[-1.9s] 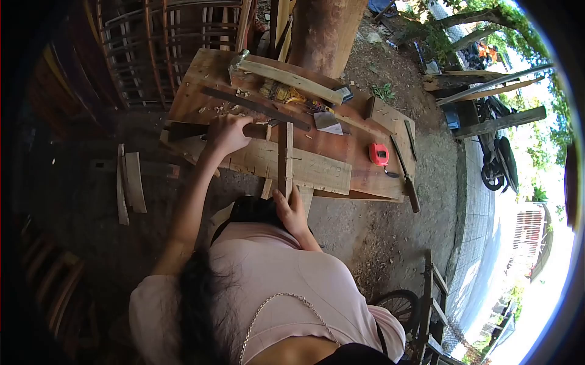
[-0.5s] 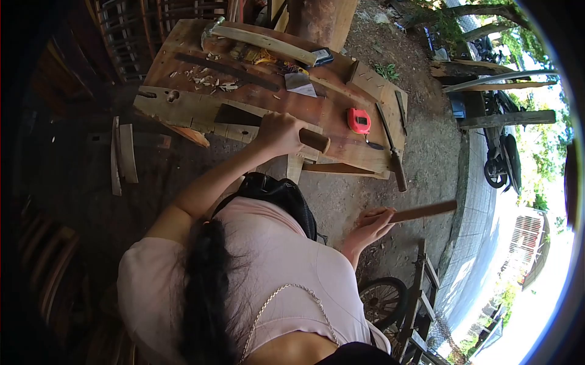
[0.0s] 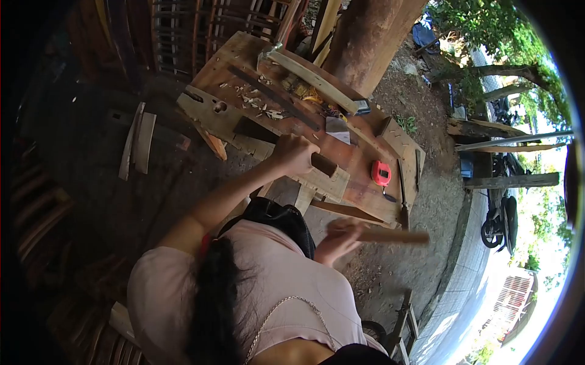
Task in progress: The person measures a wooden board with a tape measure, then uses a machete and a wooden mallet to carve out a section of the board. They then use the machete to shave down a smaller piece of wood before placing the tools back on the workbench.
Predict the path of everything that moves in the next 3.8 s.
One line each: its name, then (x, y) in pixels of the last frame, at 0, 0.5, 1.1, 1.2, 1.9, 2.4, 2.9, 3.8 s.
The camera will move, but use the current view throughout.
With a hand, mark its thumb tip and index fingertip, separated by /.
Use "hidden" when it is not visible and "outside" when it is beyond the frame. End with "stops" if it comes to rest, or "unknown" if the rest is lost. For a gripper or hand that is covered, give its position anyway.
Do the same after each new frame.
wide chisel with wooden handle: (287, 147) (259, 128) (238, 115) (240, 111) (223, 101) (217, 100) (297, 158) (295, 164)
wooden stick mallet: (384, 235) (318, 174) (385, 195) (326, 194) (366, 175) (297, 144) (378, 201) (411, 258)
left hand: (309, 162)/(313, 156) (282, 138)/(284, 135) (263, 124)/(266, 118) (264, 116)/(266, 109) (249, 105)/(249, 100) (244, 100)/(243, 94) (321, 169)/(322, 163) (319, 179)/(325, 168)
right hand: (362, 223)/(351, 229) (293, 201)/(297, 203) (358, 192)/(352, 195) (298, 189)/(296, 191) (332, 172)/(325, 180) (258, 167)/(261, 171) (356, 218)/(353, 210) (397, 258)/(388, 252)

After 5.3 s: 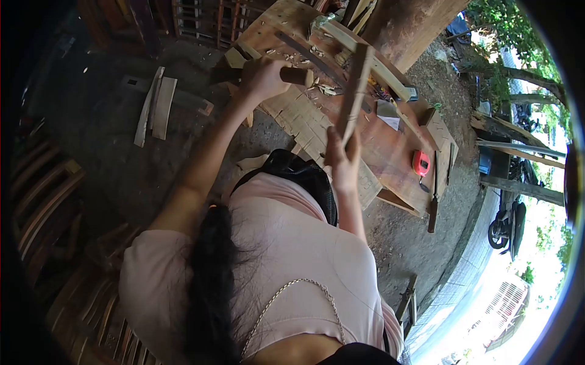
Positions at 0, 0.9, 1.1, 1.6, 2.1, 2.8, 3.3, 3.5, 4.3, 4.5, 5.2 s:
wide chisel with wooden handle: (261, 76) (300, 110) (352, 148) (383, 176) (352, 133) (302, 88) (284, 71) (281, 67) (349, 120) (390, 185) (373, 144)
wooden stick mallet: (352, 99) (435, 211) (430, 216) (456, 274) (459, 246) (445, 168) (467, 169) (339, 101) (436, 188) (441, 225) (447, 254)
left hand: (288, 75)/(289, 72) (332, 125)/(345, 106) (374, 162)/(386, 156) (401, 197)/(400, 192) (375, 150)/(374, 146) (333, 102)/(332, 97) (314, 84)/(314, 75) (313, 79)/(313, 71) (373, 140)/(371, 135) (401, 209)/(403, 206) (391, 166)/(392, 162)
right hand: (333, 128)/(336, 125) (426, 214)/(418, 211) (426, 219)/(418, 216) (453, 269)/(449, 265) (447, 232)/(435, 230) (420, 176)/(410, 170) (444, 160)/(427, 157) (346, 132)/(344, 129) (415, 191)/(411, 191) (427, 228)/(417, 230) (423, 250)/(422, 246)

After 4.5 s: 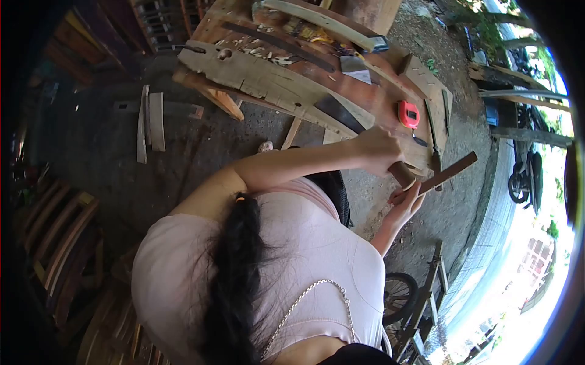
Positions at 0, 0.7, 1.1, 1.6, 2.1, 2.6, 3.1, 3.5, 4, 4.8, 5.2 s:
wide chisel with wooden handle: (367, 141) (339, 101) (301, 76) (270, 61) (256, 54) (238, 48) (227, 42) (309, 78) (373, 134) (289, 72) (258, 59)
wooden stick mallet: (439, 178) (453, 212) (461, 183) (452, 140) (439, 136) (354, 108) (281, 58) (454, 161) (467, 271) (465, 171) (432, 108)
left hand: (386, 166)/(388, 162) (367, 121)/(367, 116) (332, 89)/(334, 83) (299, 71)/(302, 63) (282, 62)/(289, 52) (266, 52)/(269, 45) (257, 45)/(259, 37) (339, 92)/(348, 84) (397, 161)/(397, 154) (325, 80)/(321, 77) (290, 64)/(293, 57)
right hand: (422, 184)/(411, 188) (422, 211)/(422, 206) (433, 183)/(427, 181) (416, 135)/(409, 133) (417, 124)/(399, 123) (327, 102)/(327, 101) (270, 93)/(277, 95) (438, 166)/(431, 165) (469, 261)/(463, 249) (448, 171)/(438, 162) (403, 108)/(393, 116)

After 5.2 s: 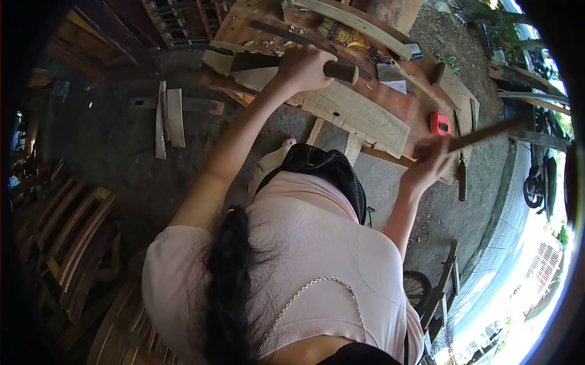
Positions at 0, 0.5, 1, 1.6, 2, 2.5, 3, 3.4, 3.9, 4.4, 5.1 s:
wide chisel with wooden handle: (295, 66) (267, 53) (242, 45) (376, 123) (385, 142) (339, 102) (278, 66) (259, 57) (253, 56) (257, 87) (338, 127)
wooden stick mallet: (473, 139) (443, 125) (337, 52) (457, 187) (480, 266) (413, 187) (367, 107) (333, 83) (364, 74) (386, 104) (453, 170)
left hand: (330, 73)/(332, 65) (303, 55)/(303, 50) (279, 39)/(274, 33) (401, 146)/(403, 141) (407, 166)/(409, 162) (368, 119)/(371, 109) (313, 71)/(313, 65) (294, 60)/(288, 58) (288, 56)/(287, 50) (299, 103)/(303, 80) (366, 140)/(372, 136)
right hand: (447, 137)/(435, 141) (410, 97)/(398, 102) (300, 69)/(307, 68) (443, 191)/(440, 192) (474, 249)/(468, 241) (407, 177)/(399, 177) (346, 144)/(345, 144) (312, 127)/(320, 118) (337, 111)/(339, 107) (367, 128)/(364, 137) (438, 183)/(433, 190)

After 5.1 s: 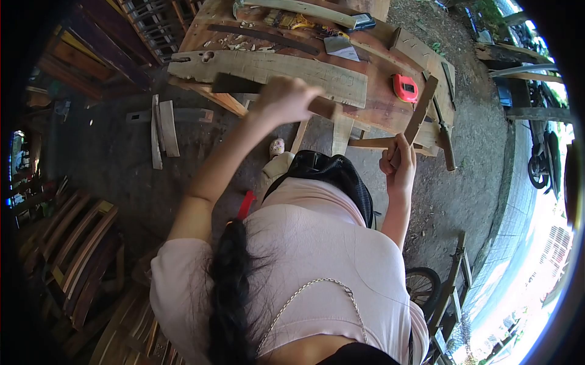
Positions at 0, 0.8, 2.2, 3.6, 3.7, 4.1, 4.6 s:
wide chisel with wooden handle: (278, 95) (311, 90) (211, 70) (277, 71) (277, 70) (278, 72) (277, 74)
wooden stick mallet: (416, 119) (422, 150) (378, 114) (448, 49) (448, 47) (402, 68) (415, 79)
left hand: (310, 104)/(316, 99) (342, 103)/(343, 99) (239, 64)/(236, 63) (304, 85)/(314, 75) (318, 76)/(308, 77) (318, 80)/(307, 80) (305, 91)/(314, 81)
right hand: (401, 137)/(397, 146) (401, 173)/(399, 172) (353, 100)/(333, 107) (428, 68)/(457, 61) (428, 63)/(459, 58) (395, 89)/(413, 76) (417, 100)/(428, 82)

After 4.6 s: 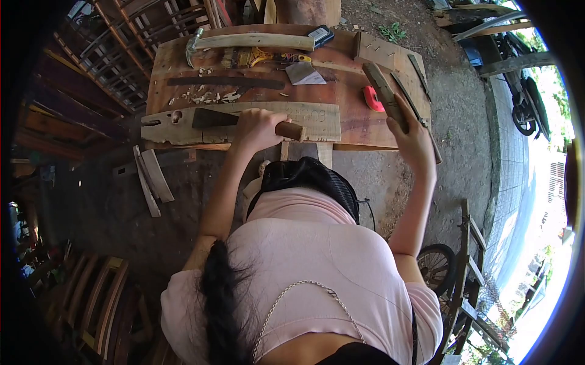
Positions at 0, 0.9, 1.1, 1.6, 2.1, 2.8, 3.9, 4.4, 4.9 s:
wooden stick mallet: (386, 97) (378, 72) (377, 72) (388, 67) (409, 70) (331, 41) (251, 64) (242, 67) (181, 78)
red and yellow tape measure: (373, 99) (376, 93) (380, 85) (383, 87) (383, 87) (383, 87) hidden hidden hidden
left hand: (281, 133)/(286, 120) (282, 133)/(288, 122) (281, 133)/(287, 122) (285, 131)/(286, 122) (285, 132)/(286, 122) (278, 134)/(285, 123) (291, 136)/(285, 117) (292, 137)/(284, 117) (270, 136)/(269, 116)
right hand: (391, 119)/(400, 95) (396, 78)/(382, 67) (400, 79)/(387, 69) (409, 81)/(398, 64) (428, 88)/(420, 64) (342, 36)/(351, 34) (252, 63)/(253, 55) (246, 63)/(254, 51) (176, 75)/(185, 61)

